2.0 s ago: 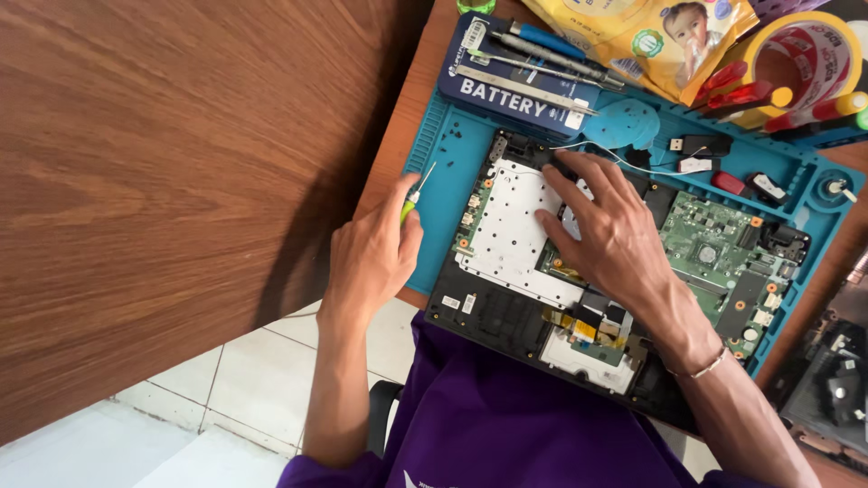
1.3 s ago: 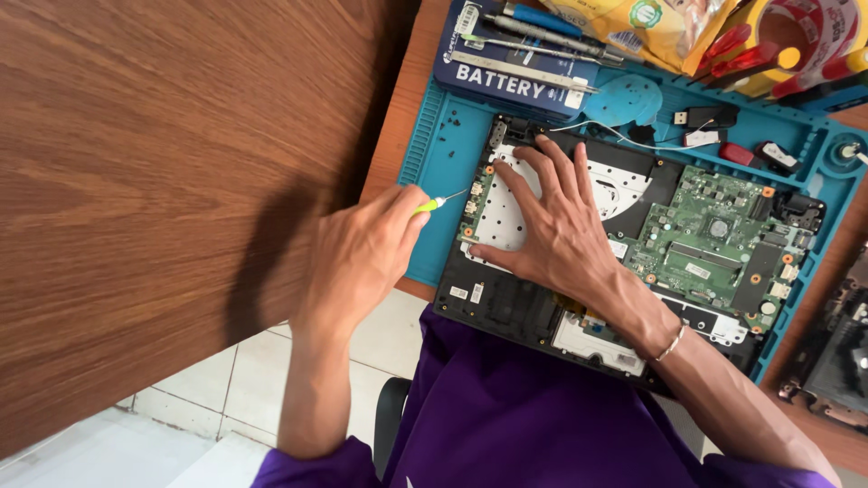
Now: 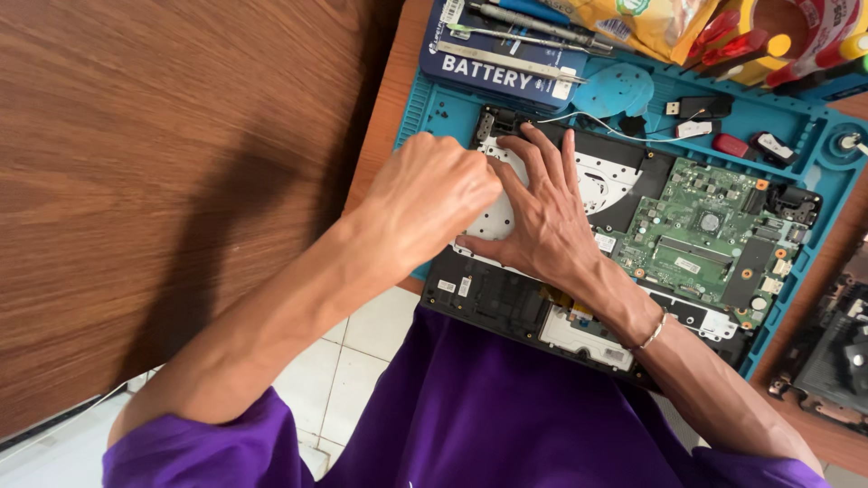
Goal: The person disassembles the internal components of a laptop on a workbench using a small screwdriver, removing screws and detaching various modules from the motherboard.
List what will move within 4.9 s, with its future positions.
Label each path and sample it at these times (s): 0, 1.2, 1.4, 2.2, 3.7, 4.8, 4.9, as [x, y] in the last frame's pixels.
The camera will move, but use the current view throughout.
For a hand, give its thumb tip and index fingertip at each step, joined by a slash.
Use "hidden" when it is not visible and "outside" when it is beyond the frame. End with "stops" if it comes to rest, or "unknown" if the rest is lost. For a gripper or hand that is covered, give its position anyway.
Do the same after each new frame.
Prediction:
left hand: [440, 198]/[441, 200] [451, 207]/[457, 199] [456, 206]/[466, 181] [460, 205]/[457, 208] [456, 189]/[463, 175] [440, 189]/[440, 193] [444, 182]/[434, 183]

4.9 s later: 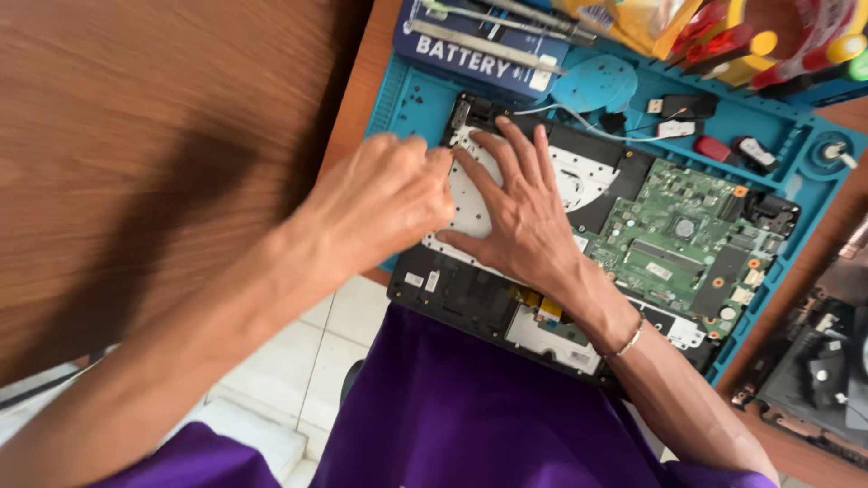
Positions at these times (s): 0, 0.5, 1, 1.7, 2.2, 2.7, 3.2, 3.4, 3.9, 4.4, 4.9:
small green-handled screwdriver: hidden hidden hidden hidden [415, 180] [384, 178] [404, 175] [412, 174] [432, 171] hidden hidden
left hand: [412, 176]/[401, 176] [427, 181]/[425, 188] [421, 199]/[424, 198] [411, 195]/[408, 203] [392, 177]/[378, 177] [373, 190]/[373, 188] [392, 197]/[394, 184] [400, 201]/[398, 191] [409, 198]/[410, 189] [416, 211]/[416, 208] [404, 209]/[409, 199]

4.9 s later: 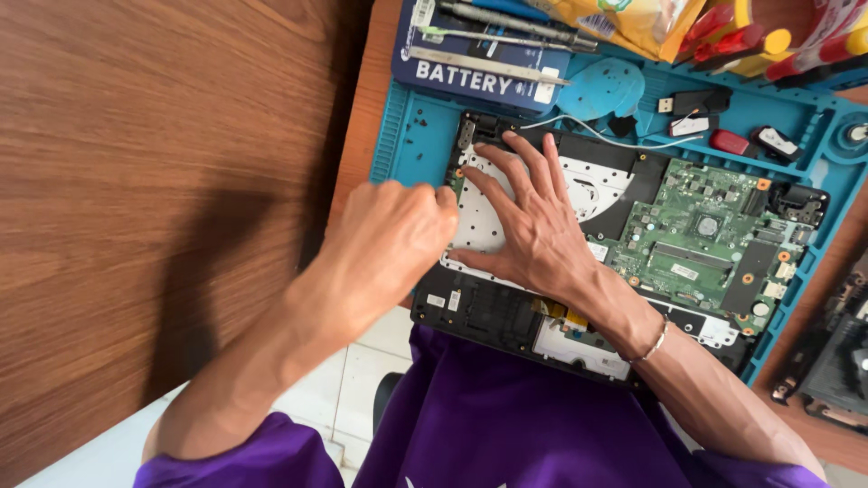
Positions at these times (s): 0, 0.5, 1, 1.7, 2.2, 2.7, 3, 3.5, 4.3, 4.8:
small green-handled screwdriver: hidden hidden [400, 217] [397, 213] [392, 211] [397, 208] [404, 198] [453, 196] [684, 154] hidden
opened black laptop with green motherboard: [613, 251] [613, 251] [613, 251] [613, 251] [613, 251] [613, 251] [599, 263] [597, 257] [586, 256] [586, 256]
left hand: [416, 228]/[420, 218] [432, 206]/[424, 215] [412, 218]/[389, 224] [402, 217]/[388, 224] [396, 218]/[381, 219] [396, 216]/[395, 212] [404, 208]/[406, 203] [459, 195]/[448, 191] [651, 149]/[659, 148] [714, 164]/[702, 162]
right hand: [455, 256]/[466, 170] [454, 259]/[465, 169] [456, 257]/[466, 169] [594, 257]/[610, 178] [708, 261]/[782, 189] [815, 264]/[853, 209] [826, 293]/[857, 222] [753, 265]/[824, 208] [718, 237]/[778, 181] [716, 239]/[780, 179]

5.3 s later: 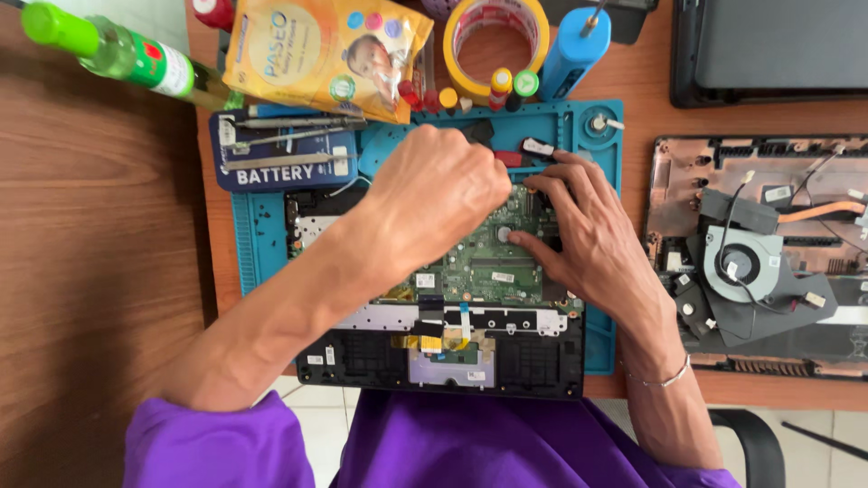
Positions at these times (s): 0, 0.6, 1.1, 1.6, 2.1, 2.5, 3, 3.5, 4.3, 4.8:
left hand: [470, 185]/[464, 193] [484, 180]/[477, 180] [468, 187]/[458, 193] [485, 188]/[479, 189] [477, 193]/[473, 194] [486, 189]/[480, 190] [479, 184]/[475, 182] [485, 182]/[479, 185] [437, 184]/[436, 179] [405, 226]/[388, 213]
right hand: [511, 242]/[531, 181] [509, 241]/[529, 180] [510, 242]/[531, 183] [510, 242]/[531, 183] [509, 243]/[532, 184] [507, 244]/[530, 187] [508, 244]/[531, 187] [505, 248]/[525, 190] [493, 243]/[500, 195] [453, 234]/[450, 205]

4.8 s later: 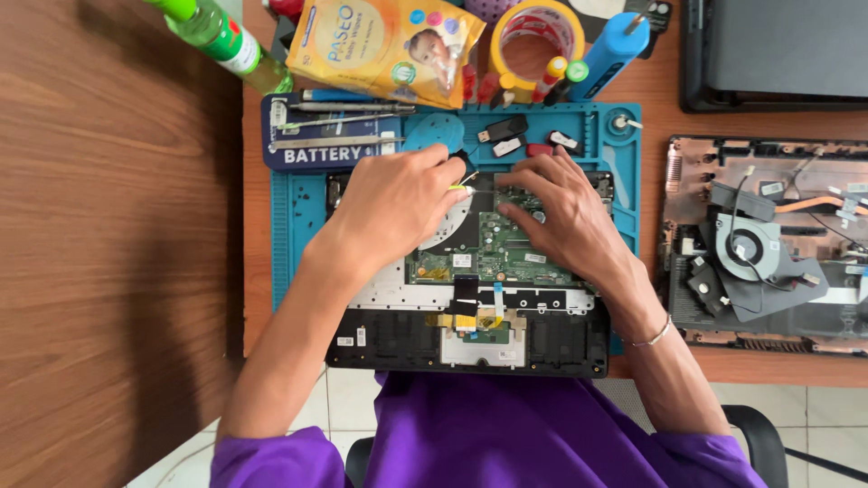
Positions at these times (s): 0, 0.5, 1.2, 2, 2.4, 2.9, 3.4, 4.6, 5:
small green-handled screwdriver: [461, 188] [435, 211] [272, 277] [267, 289] [272, 286] [326, 267] [410, 256] stops
left hand: [464, 196]/[446, 185] [435, 215]/[423, 203] [274, 277]/[266, 271] [268, 288]/[265, 288] [273, 286]/[269, 287] [326, 273]/[320, 271] [415, 257]/[407, 252] stops
right hand: [500, 210]/[501, 182] [485, 218]/[486, 205] [403, 263]/[399, 251] [309, 225]/[297, 218] [325, 229]/[300, 209] [498, 247]/[495, 205] [579, 237]/[593, 197] [626, 223]/[615, 199] [603, 257]/[617, 226]

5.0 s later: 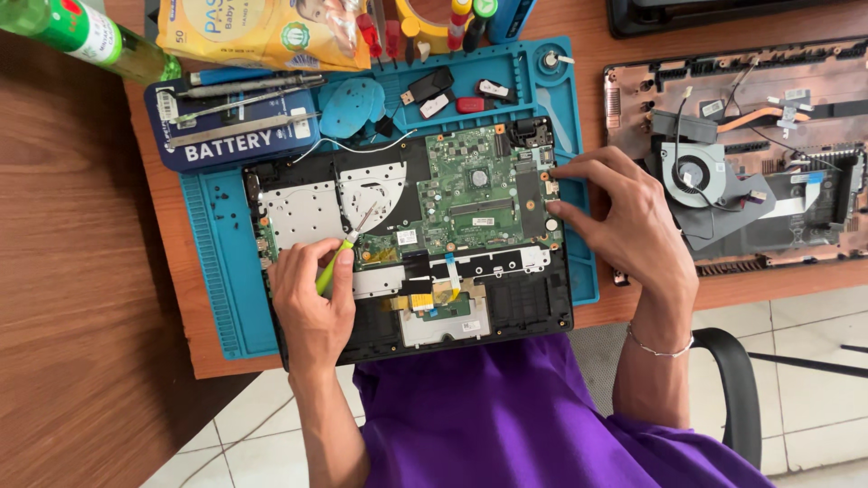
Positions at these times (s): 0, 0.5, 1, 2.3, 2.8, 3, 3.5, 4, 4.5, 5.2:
small green-handled screwdriver: [345, 247] [347, 249] [453, 232] hidden hidden hidden hidden hidden hidden hidden
left hand: [348, 251]/[338, 247] [351, 250]/[340, 249] [450, 240]/[437, 236] [569, 250]/[565, 255] [565, 254]/[566, 255] [562, 271]/[575, 255] [562, 269]/[566, 262] [568, 290]/[568, 283] [556, 267]/[557, 263] [567, 279]/[568, 274]
right hand: [551, 211]/[561, 175] [536, 252]/[540, 204] [538, 245]/[541, 235] [558, 267]/[569, 236] [558, 267]/[566, 237] [561, 270]/[567, 234] [561, 265]/[570, 234] [563, 279]/[565, 220] [561, 260]/[566, 216] [564, 265]/[551, 227]

